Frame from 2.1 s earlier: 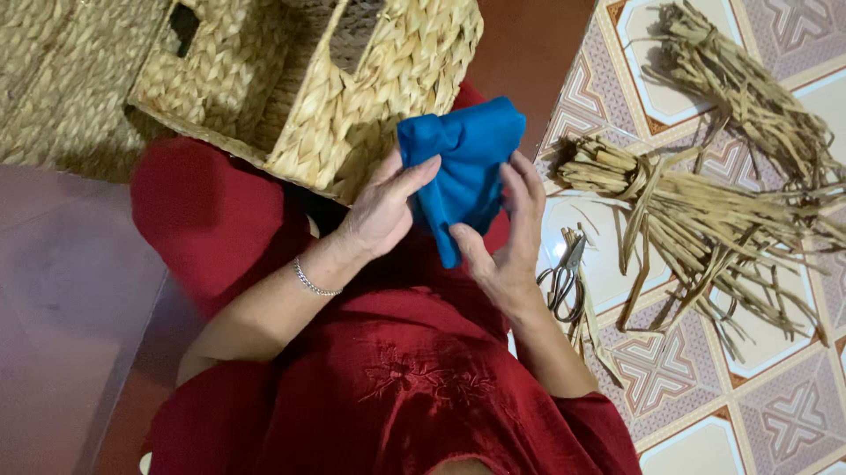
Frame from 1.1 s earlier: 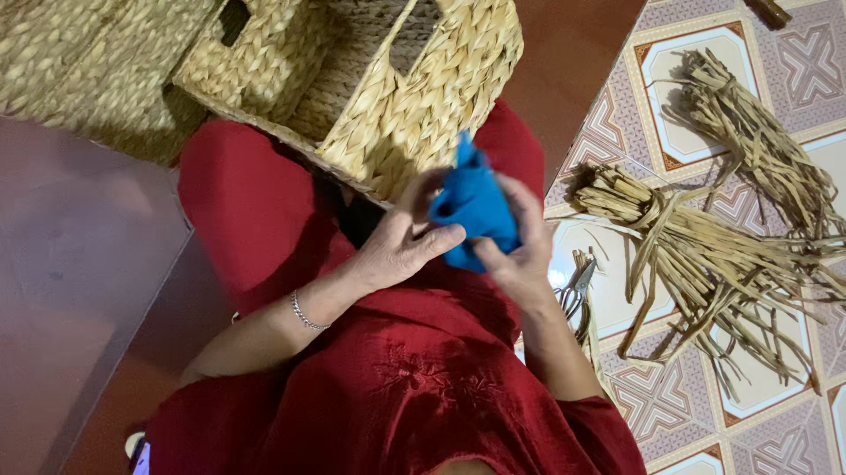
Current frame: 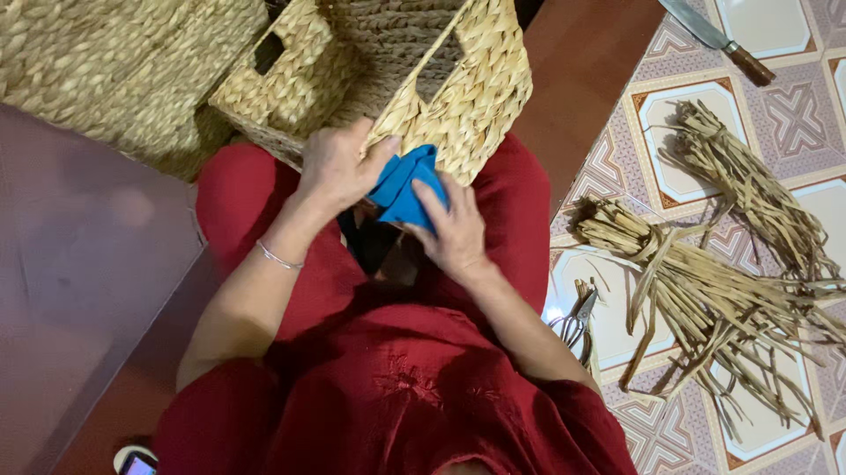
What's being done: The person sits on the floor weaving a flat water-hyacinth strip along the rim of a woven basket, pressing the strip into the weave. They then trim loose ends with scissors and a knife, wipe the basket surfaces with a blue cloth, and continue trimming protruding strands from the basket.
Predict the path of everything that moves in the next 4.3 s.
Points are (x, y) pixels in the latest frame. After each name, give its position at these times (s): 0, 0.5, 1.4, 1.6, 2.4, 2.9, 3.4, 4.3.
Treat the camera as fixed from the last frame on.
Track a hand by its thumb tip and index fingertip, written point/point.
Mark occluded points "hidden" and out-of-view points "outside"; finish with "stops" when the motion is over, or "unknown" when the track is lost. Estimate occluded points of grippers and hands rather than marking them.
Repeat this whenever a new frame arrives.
blue cloth: (408, 187) (369, 173) (433, 4) outside outside (514, 17) (394, 121) (508, 24)
woven basket with handle slots: (383, 79) (405, 83) (374, 100) (388, 96) (408, 55) (394, 75) (401, 91) (386, 110)
left hand: (399, 139)/(370, 143) (320, 102)/(322, 114) (267, 65)/(267, 113) (276, 74)/(268, 121) outside/(337, 29) (337, 43)/(338, 69) (312, 93)/(309, 126) (293, 103)/(285, 149)
right hand: (416, 225)/(421, 180) (382, 230)/(390, 172) (460, 46)/outside (491, 10)/outside outside (531, 66)/(540, 8) (419, 161)/(420, 114) (488, 66)/(522, 22)

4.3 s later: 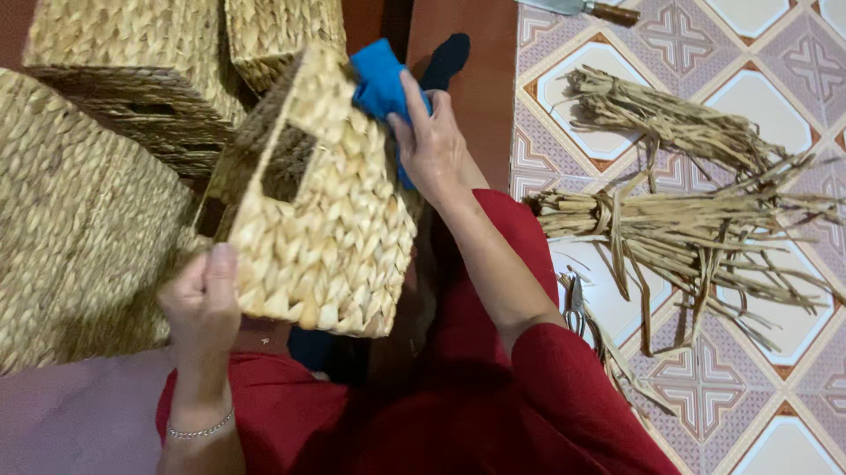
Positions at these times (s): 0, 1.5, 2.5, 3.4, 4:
blue cloth: (383, 86) (333, 258) (367, 127) (464, 169) (442, 216)
woven basket with handle slots: (311, 211) (323, 197) (312, 216) (321, 245) (316, 277)
left hand: (222, 248)/(235, 291) (232, 250)/(240, 290) (279, 254)/(278, 269) (313, 315)/(319, 301) (396, 206)/(396, 212)
right hand: (385, 126)/(394, 80) (378, 264)/(355, 232) (390, 163)/(389, 127) (458, 161)/(459, 142) (439, 212)/(441, 194)

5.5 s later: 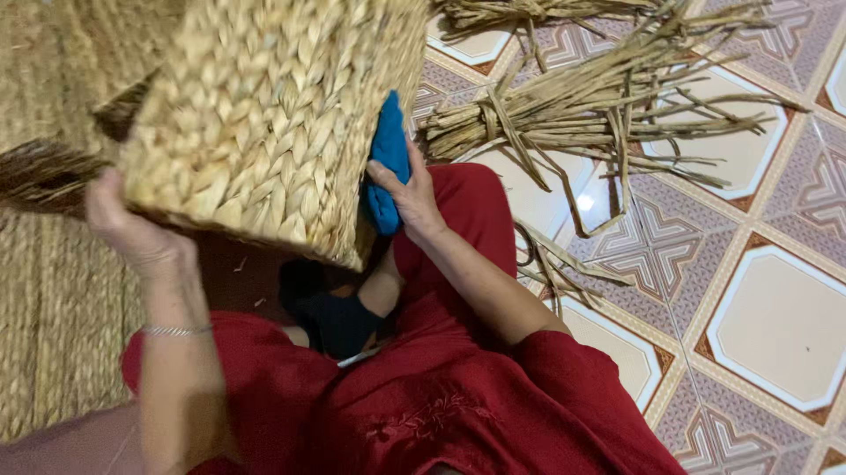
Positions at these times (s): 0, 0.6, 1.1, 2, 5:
blue cloth: (387, 158) (477, 110) (485, 137) (551, 194) hidden
woven basket with handle slots: (278, 119) (263, 156) (253, 167) (251, 184) hidden
black-handled scissors: (482, 208) (482, 208) (482, 208) (583, 158) (629, 124)
large tied bundle of hyacinth strips: (568, 112) (581, 102) (614, 94) (679, 68) (679, 68)
left hand: (100, 170)/(111, 175) (100, 175)/(134, 157) (100, 201)/(125, 189) (86, 245)/(112, 236) unknown
right hand: (371, 167)/(393, 128) (463, 122)/(477, 88) (499, 144)/(486, 109) (564, 214)/(566, 179) unknown

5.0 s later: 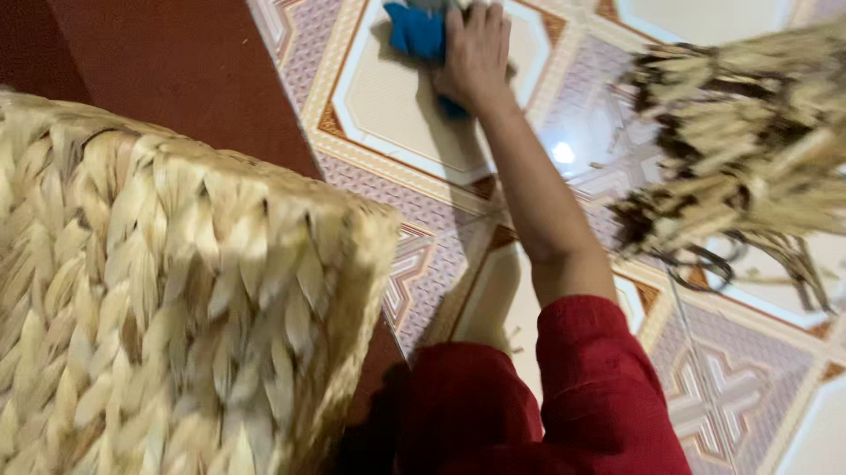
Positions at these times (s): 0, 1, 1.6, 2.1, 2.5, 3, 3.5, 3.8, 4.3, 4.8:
blue cloth: hidden (668, 49) (227, 446) (316, 46) (276, 321) (409, 219) (394, 261) (381, 280) (364, 301) (360, 318)
woven basket with handle slots: hidden (261, 274) (308, 292) (290, 311) (319, 324) (315, 312) (280, 356) (290, 388) (286, 376) (274, 386)

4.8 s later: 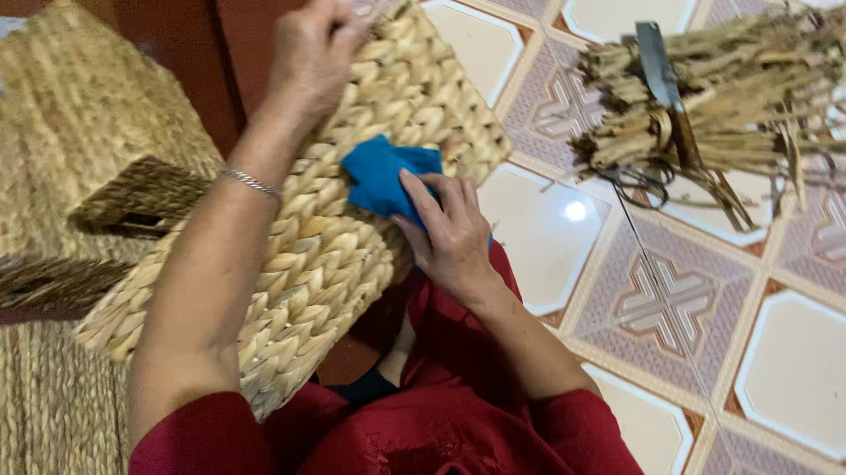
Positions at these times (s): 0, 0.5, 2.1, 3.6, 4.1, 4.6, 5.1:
blue cloth: (389, 178) (277, 182) (338, 203) (338, 203) (338, 203) (296, 161) (193, 276)
woven basket with handle slots: (324, 224) (333, 171) (328, 208) hidden hidden (336, 197) (352, 155)
black-handled scissors: (637, 181) (637, 181) (598, 180) (612, 191) (590, 229) stops
left hand: (363, 19)/(356, 18) (291, 24)/(283, 28) (359, 30)/(357, 23) unknown
right hand: (394, 216)/(401, 168) (250, 220)/(240, 202) (584, 194)/(599, 149) (598, 194)/(625, 173) (532, 177)/(545, 144) (356, 201)/(328, 157) (297, 257)/(238, 249)

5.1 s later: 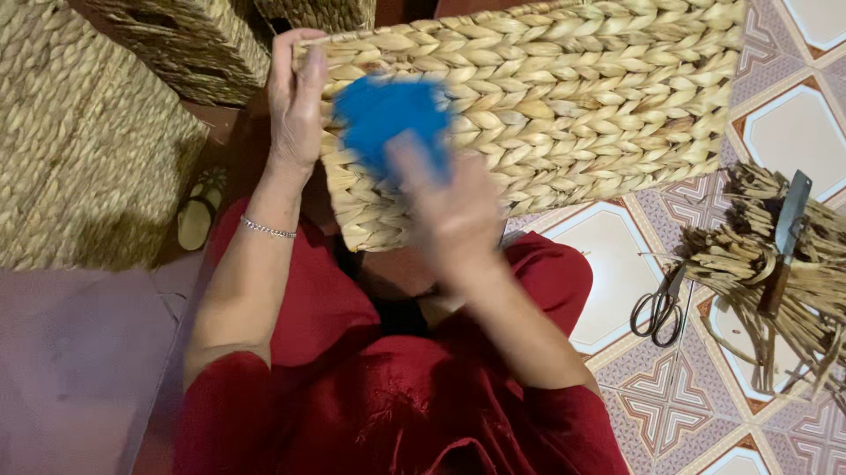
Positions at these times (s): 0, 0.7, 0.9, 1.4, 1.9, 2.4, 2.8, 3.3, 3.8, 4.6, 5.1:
blue cloth: (393, 121) (613, 85) (343, 150) (724, 79) (417, 114) (563, 111) (508, 144) (436, 163) (694, 115) (656, 101) (405, 158)
woven basket with handle slots: (522, 112) (485, 119) (480, 112) (480, 127) (485, 127) (472, 136) (458, 125) (461, 128) (472, 154) (487, 156) (488, 142)
left hand: (319, 57)/(321, 45) (309, 58)/(308, 46) (296, 39)/(296, 32) (313, 58)/(306, 43) (298, 56)/(297, 44) (293, 64)/(292, 48) (298, 52)/(284, 29) (287, 55)/(274, 31) (302, 118)/(305, 87) (297, 102)/(310, 78) (280, 63)/(297, 45)
right hand: (434, 165)/(411, 124) (608, 138)/(624, 89) (392, 202)/(365, 168) (698, 104)/(740, 56) (463, 162)/(446, 126) (550, 179)/(553, 128) (530, 193)/(523, 156) (440, 216)/(435, 185) (667, 160)/(712, 122) (650, 148)/(674, 109) (426, 213)/(418, 180)

